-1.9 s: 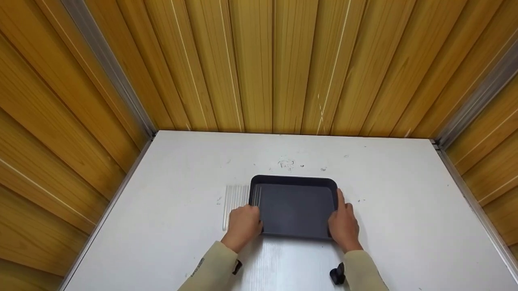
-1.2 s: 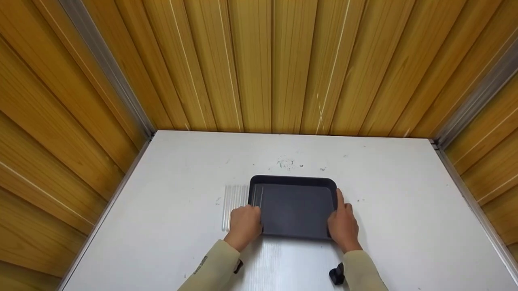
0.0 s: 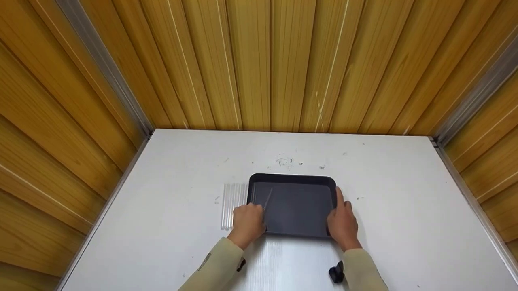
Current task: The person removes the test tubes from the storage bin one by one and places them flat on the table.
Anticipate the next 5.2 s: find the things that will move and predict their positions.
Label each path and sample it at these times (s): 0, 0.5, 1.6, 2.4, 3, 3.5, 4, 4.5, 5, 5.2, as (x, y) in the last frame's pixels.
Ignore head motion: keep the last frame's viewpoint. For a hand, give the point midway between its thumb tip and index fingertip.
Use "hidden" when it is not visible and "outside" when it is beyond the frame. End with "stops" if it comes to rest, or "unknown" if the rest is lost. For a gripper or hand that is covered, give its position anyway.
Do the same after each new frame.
clear glass test tube: (265, 205) (265, 206) (256, 203) (246, 203) (238, 202) (233, 202) (228, 203) (223, 204) stops
left hand: (263, 223) (262, 223) (252, 222) (244, 221) (238, 221) (233, 222) (229, 222) (225, 222) stops

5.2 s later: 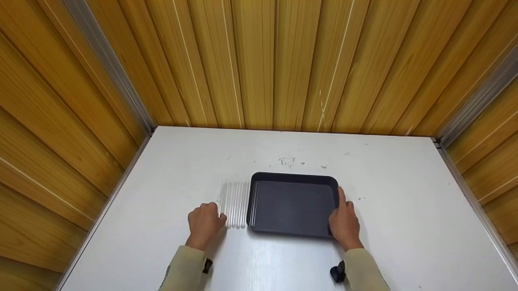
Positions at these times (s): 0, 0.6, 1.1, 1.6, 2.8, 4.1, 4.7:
left hand: (223, 219) (224, 218) (224, 217) (230, 216) (251, 216) (257, 218) (258, 218)

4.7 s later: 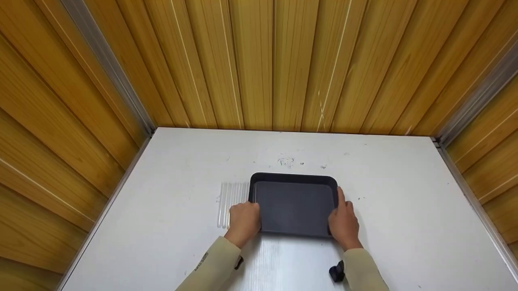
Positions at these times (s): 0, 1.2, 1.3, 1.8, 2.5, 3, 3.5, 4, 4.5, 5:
clear glass test tube: (257, 203) (266, 204) (266, 204) (267, 203) (259, 201) (251, 199) (246, 199) (241, 199) (235, 198) (231, 198)
left hand: (258, 219) (262, 218) (262, 219) (263, 220) (253, 218) (246, 217) (242, 218) (237, 218) (234, 217) (230, 217)

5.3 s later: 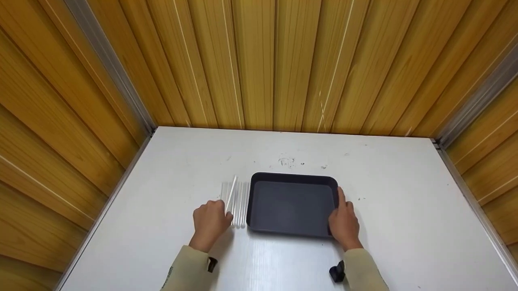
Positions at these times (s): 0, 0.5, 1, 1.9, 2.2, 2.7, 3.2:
clear glass test tube: (229, 198) (225, 199) (221, 200) (217, 202) stops
left hand: (229, 217) (225, 218) (222, 219) (218, 219) stops

